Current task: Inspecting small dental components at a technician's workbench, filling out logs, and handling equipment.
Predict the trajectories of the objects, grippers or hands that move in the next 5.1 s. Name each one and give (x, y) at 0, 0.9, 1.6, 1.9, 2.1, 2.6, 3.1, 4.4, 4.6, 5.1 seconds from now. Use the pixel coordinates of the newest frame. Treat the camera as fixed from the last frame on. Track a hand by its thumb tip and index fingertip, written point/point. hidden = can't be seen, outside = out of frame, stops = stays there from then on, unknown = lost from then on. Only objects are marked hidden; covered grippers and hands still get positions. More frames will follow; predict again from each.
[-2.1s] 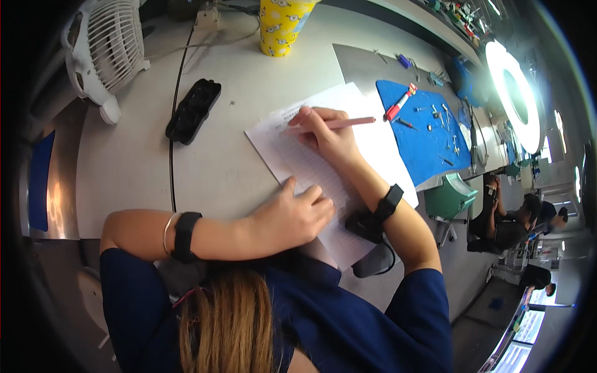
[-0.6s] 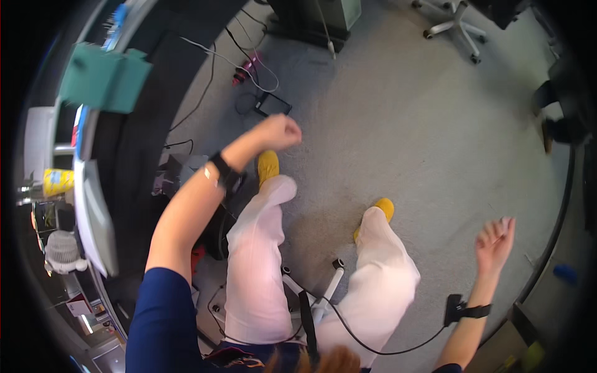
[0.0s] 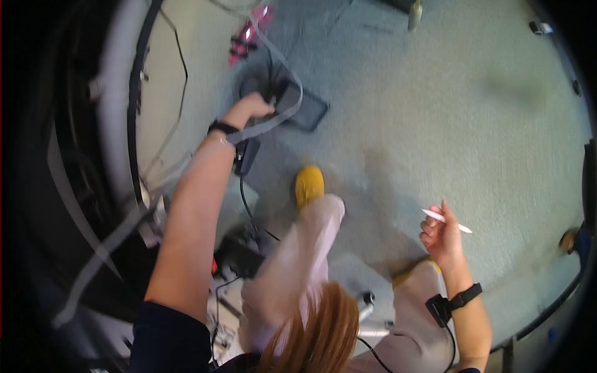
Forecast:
pink pen: (446, 221) (456, 229) (439, 255) (440, 261) (439, 258) (421, 283) (419, 313) (405, 317) (405, 311) (409, 304)
pink water bottle with black handle: (250, 34) (247, 55) (224, 298) (261, 367) (235, 361) (178, 352) outside (355, 252) (340, 274) (345, 271)
left hand: (272, 112)/(261, 106) (242, 75)/(221, 54) (240, 249)/(193, 216) (255, 305)/(231, 311) (232, 296)/(220, 288) (170, 294)/(168, 285) (280, 352)/(320, 370) (279, 274)/(285, 237) (292, 275)/(287, 241) (265, 248)/(259, 226)
right hand: (445, 203)/(434, 210) (459, 210)/(447, 213) (438, 233)/(427, 248) (439, 239)/(427, 257) (436, 237)/(426, 254) (406, 272)/(391, 274) (362, 315)/(402, 304) (376, 300)/(403, 302) (377, 291)/(403, 296) (379, 283)/(407, 290)

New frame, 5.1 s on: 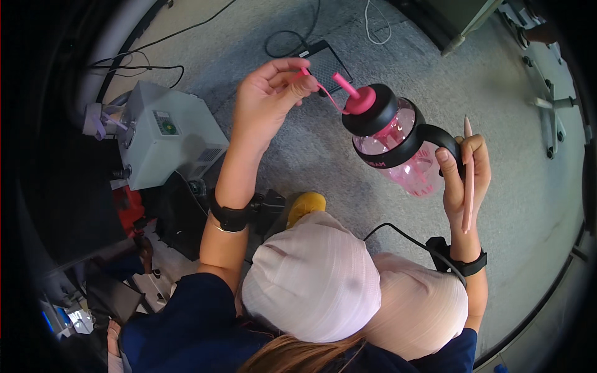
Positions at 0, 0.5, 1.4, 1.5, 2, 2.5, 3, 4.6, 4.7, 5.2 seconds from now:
pink pen: (468, 175) (468, 172) (466, 166) (469, 166) (425, 161) (434, 158) (439, 164) hidden hidden hidden
pink water bottle with black handle: (393, 141) (391, 140) (378, 142) (377, 138) (180, 130) (111, 135) (111, 135) hidden hidden hidden
left hand: (314, 79)/(307, 68) (337, 109)/(332, 86) (334, 136)/(292, 40) (360, 178)/(322, 68) (200, 154)/(156, 96) (111, 130)/(82, 139) (111, 127)/(78, 147) (195, 359)/(204, 356) outside outside
right hand: (437, 148)/(461, 160) (432, 150)/(460, 158) (438, 144)/(456, 151) (443, 141)/(458, 150) (380, 141)/(407, 136) (389, 132)/(415, 136) (395, 137)/(413, 143) unknown

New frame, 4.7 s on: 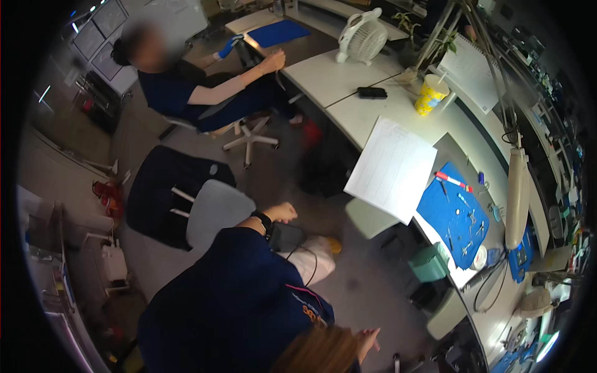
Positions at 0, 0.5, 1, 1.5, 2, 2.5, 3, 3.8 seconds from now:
pink pen: (374, 339) (363, 320) hidden hidden hidden hidden (334, 220) (338, 222)
left hand: (297, 217)/(294, 218) (197, 249)/(196, 251) (275, 157)/(275, 160) (290, 199)/(292, 201) (321, 199)/(326, 200) (338, 173)/(345, 174) (335, 155)/(342, 155) (351, 155)/(357, 155)
right hand: (380, 329)/(371, 331) (366, 311)/(358, 315) (314, 277)/(310, 278) (259, 225)/(266, 223) (299, 219)/(299, 218) (325, 220)/(324, 219) (307, 224)/(326, 216) (317, 212)/(337, 214)

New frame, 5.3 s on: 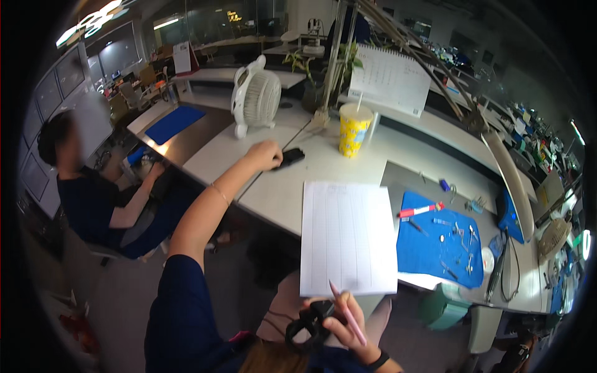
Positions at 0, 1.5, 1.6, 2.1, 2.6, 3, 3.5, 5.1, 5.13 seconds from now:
pink pen: (348, 313) (296, 316) (294, 316) (290, 315) (301, 309) (303, 306) (305, 307) (271, 288) (271, 288)
black strap camera with cable: (315, 322) (272, 307) (273, 306) (272, 306) (275, 297) (277, 293) (280, 293) (246, 250) (236, 234)
small black lens cap: (278, 162) (267, 288) (264, 288) (265, 294) (264, 287) (270, 281) (276, 280) hidden hidden
left hand: (276, 161)/(278, 159) (268, 294)/(277, 285) (271, 297)/(276, 286) (270, 289)/(275, 280) (269, 274)/(278, 277) (268, 275)/(280, 271) (272, 283)/(285, 270) (237, 248)/(245, 232) (229, 231)/(235, 213)
right hand: (324, 321)/(337, 308) (264, 310)/(296, 305) (264, 309)/(294, 306) (260, 308)/(288, 307) (272, 299)/(300, 300) (274, 295)/(300, 298) (276, 295)/(302, 298) (238, 288)/(270, 280) (238, 287)/(270, 278)

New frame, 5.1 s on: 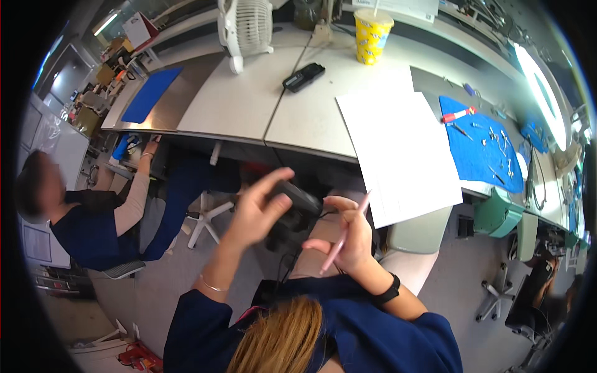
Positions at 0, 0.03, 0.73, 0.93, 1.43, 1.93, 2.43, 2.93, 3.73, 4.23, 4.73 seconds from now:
pink pen: (345, 233) (347, 233) (478, 256) (501, 249) (509, 273) (507, 293) (533, 301) (536, 285) (538, 232) (526, 262) (526, 245)
black strap camera with cable: (297, 198) (279, 182) (141, 203) (143, 221) (201, 220) (241, 183) (165, 167) hidden (277, 64) (296, 44) (301, 39)
left hand: (286, 199)/(287, 176) (269, 182)/(268, 157) (146, 198)/(134, 195) (142, 212)/(129, 211) (201, 210)/(189, 204) (238, 174)/(230, 171) (38, 161)/(39, 163) unknown
right hand: (305, 248)/(342, 224) (305, 247)/(343, 222) (486, 253)/(471, 245) (515, 243)/(498, 246) (522, 267)/(506, 267) (517, 292)/(505, 285) (540, 307)/(533, 301) (547, 298)/(541, 297) (548, 231)/(527, 237) (533, 259)/(504, 266) (536, 252)/(497, 256)

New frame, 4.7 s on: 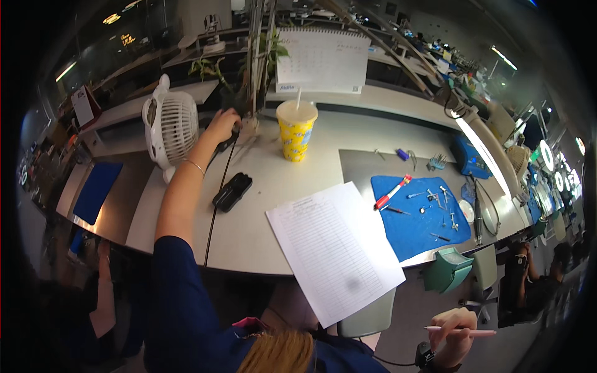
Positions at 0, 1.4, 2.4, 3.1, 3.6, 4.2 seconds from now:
pink pen: (461, 331) (346, 239) hidden hidden (345, 233) (345, 233)
black strap camera with cable: (228, 136) (218, 144) stops
black strap camera with cable: hidden (383, 298) (248, 209) (341, 290) (358, 298) (314, 318)
small black lens cap: hidden hidden hidden (233, 181) (213, 173) (275, 321)
left hand: (228, 127)/(238, 127) (385, 305)/(378, 290) (226, 187)/(228, 181) (230, 186)/(235, 180) (216, 180)/(215, 173) (272, 297)/(300, 314)
right hand: (472, 333)/(437, 336) (366, 221)/(371, 199) (260, 288)/(244, 259) (360, 307)/(335, 263) (390, 300)/(348, 273) (302, 332)/(312, 305)

